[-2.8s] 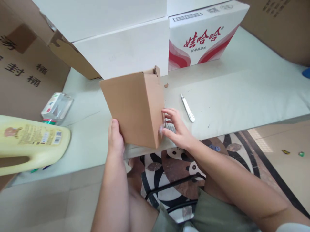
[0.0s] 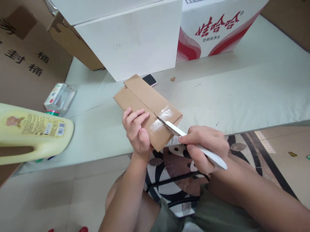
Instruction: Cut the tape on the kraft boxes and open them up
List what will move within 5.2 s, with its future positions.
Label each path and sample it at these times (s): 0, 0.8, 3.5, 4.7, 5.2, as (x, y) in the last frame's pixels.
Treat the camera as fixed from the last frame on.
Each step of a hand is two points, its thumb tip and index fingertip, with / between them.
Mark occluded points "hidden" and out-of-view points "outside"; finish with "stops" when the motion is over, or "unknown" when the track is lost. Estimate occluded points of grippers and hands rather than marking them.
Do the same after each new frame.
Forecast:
small kraft cardboard box: (148, 111) (150, 111) (142, 110) outside (255, 24)
white utility knife: (193, 143) (223, 154) hidden (186, 111) (186, 111)
left hand: (139, 130)/(150, 116) (141, 130)/(147, 116) (110, 116)/(113, 118) (90, 115)/(107, 118) (98, 107)/(113, 112)
right hand: (187, 143)/(179, 150) (223, 152)/(209, 159) (189, 105)/(190, 102) outside unknown

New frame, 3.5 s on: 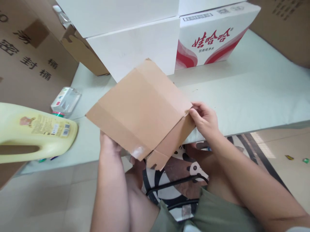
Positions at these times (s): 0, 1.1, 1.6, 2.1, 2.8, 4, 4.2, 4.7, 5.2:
small kraft cardboard box: (143, 113) (292, 82) (247, 38) stops
small kraft cardboard box: (83, 52) (83, 52) (83, 52) (83, 52) (74, 76) (155, 117) (159, 112) (158, 111) (163, 113)
left hand: (114, 117)/(117, 119) (98, 116)/(113, 119) (105, 109)/(118, 114) (96, 118)/(103, 125) (67, 132)/(69, 136) (100, 120)/(121, 123) (108, 117)/(128, 123) (124, 114)/(127, 113) (132, 119)/(125, 107)
right hand: (187, 108)/(188, 105) outside unknown

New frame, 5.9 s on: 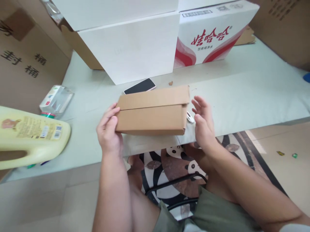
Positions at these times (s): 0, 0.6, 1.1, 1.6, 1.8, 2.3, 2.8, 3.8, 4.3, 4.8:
small kraft cardboard box: (153, 111) (143, 91) (151, 108) (169, 109) (163, 113) (149, 125) (151, 124) (154, 127) (153, 128) (163, 125)
white utility knife: (190, 117) (190, 117) (190, 117) (190, 117) (190, 117) (190, 117) (185, 112) (182, 135) (178, 139) (210, 144)
left hand: (117, 117)/(118, 110) (112, 116)/(112, 111) (130, 116)/(138, 118) unknown
right hand: (192, 113)/(190, 97) (172, 126)/(169, 110) (172, 141)/(173, 112) (183, 136)/(170, 122) (172, 147)/(158, 133) (176, 122)/(171, 117) (185, 121)/(183, 110) (183, 139)/(169, 128) (173, 137)/(166, 132) (217, 161)/(191, 143)

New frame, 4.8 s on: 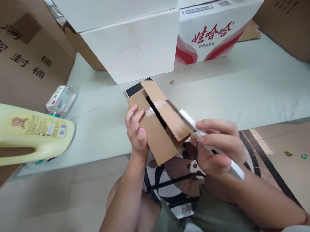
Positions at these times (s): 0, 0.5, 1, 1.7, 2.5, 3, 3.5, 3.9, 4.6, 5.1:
small kraft cardboard box: (158, 121) (148, 117) (148, 113) (149, 106) (150, 108) (152, 121) (143, 123) (138, 116) (204, 86) (303, 16)
white utility knife: (206, 140) (187, 109) (183, 108) stops
left hand: (139, 129)/(145, 112) (130, 123)/(133, 109) (114, 117)/(117, 113) (112, 116)/(117, 121) (110, 117)/(116, 114) unknown
right hand: (214, 158)/(189, 140) (175, 118)/(175, 117) (172, 124)/(171, 107) (169, 122)/(172, 106) (186, 106)/(184, 116) (199, 104)/(196, 112) (191, 103)/(192, 108) (184, 106)/(184, 110) (237, 109)/(238, 113) (295, 56)/(297, 57)

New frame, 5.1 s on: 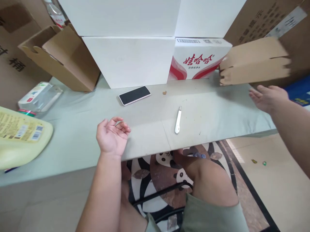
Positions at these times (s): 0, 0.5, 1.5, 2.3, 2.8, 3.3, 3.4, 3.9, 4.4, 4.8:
small kraft cardboard box: (255, 62) (226, 63) stops
small kraft cardboard box: (64, 58) (64, 58) (76, 76) (151, 119) (157, 126) (157, 131) (154, 130) (157, 130) (131, 108) (142, 117)
left hand: (106, 117)/(118, 121) (87, 122)/(102, 127) (34, 140)/(55, 143) (101, 128)/(107, 113) (105, 125)/(122, 122) (117, 120)/(124, 122) (119, 121)/(120, 116) (121, 120)/(126, 117) (107, 119)/(117, 122) (112, 117)/(132, 120)
right hand: (253, 87)/(254, 87) (190, 98)/(190, 99) (93, 85)/(89, 89) (176, 120)/(184, 105) (187, 116)/(184, 117) (196, 123)/(182, 123) (188, 125)/(182, 126) (196, 120)/(186, 121) (167, 132)/(158, 117) (170, 144)/(163, 123)

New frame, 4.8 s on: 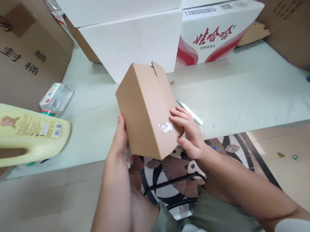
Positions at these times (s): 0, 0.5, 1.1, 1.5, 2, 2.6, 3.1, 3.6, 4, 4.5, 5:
small kraft cardboard box: (148, 111) (159, 116) (147, 116) (151, 114) (154, 114) (156, 114) (158, 115) (157, 114) (152, 113) (151, 110) (155, 110)
white utility knife: (191, 113) (191, 113) (188, 111) (194, 114) (201, 167) (192, 164) (196, 163) (193, 122) (192, 112) (184, 104) hidden
left hand: (117, 112)/(138, 114) (142, 116)/(143, 116) (130, 122)/(139, 114) (135, 125)/(144, 113) (142, 128)/(150, 113) (145, 127)/(153, 113) (145, 127)/(154, 113) (143, 128)/(152, 114) (139, 126)/(143, 112) (111, 116)/(122, 112) (115, 116)/(119, 112)
right hand: (178, 140)/(169, 117) (175, 139)/(163, 124) (187, 117)/(185, 105) (195, 120)/(187, 111) (187, 162)/(183, 157) (182, 156)/(175, 159) (184, 156)/(180, 161) unknown

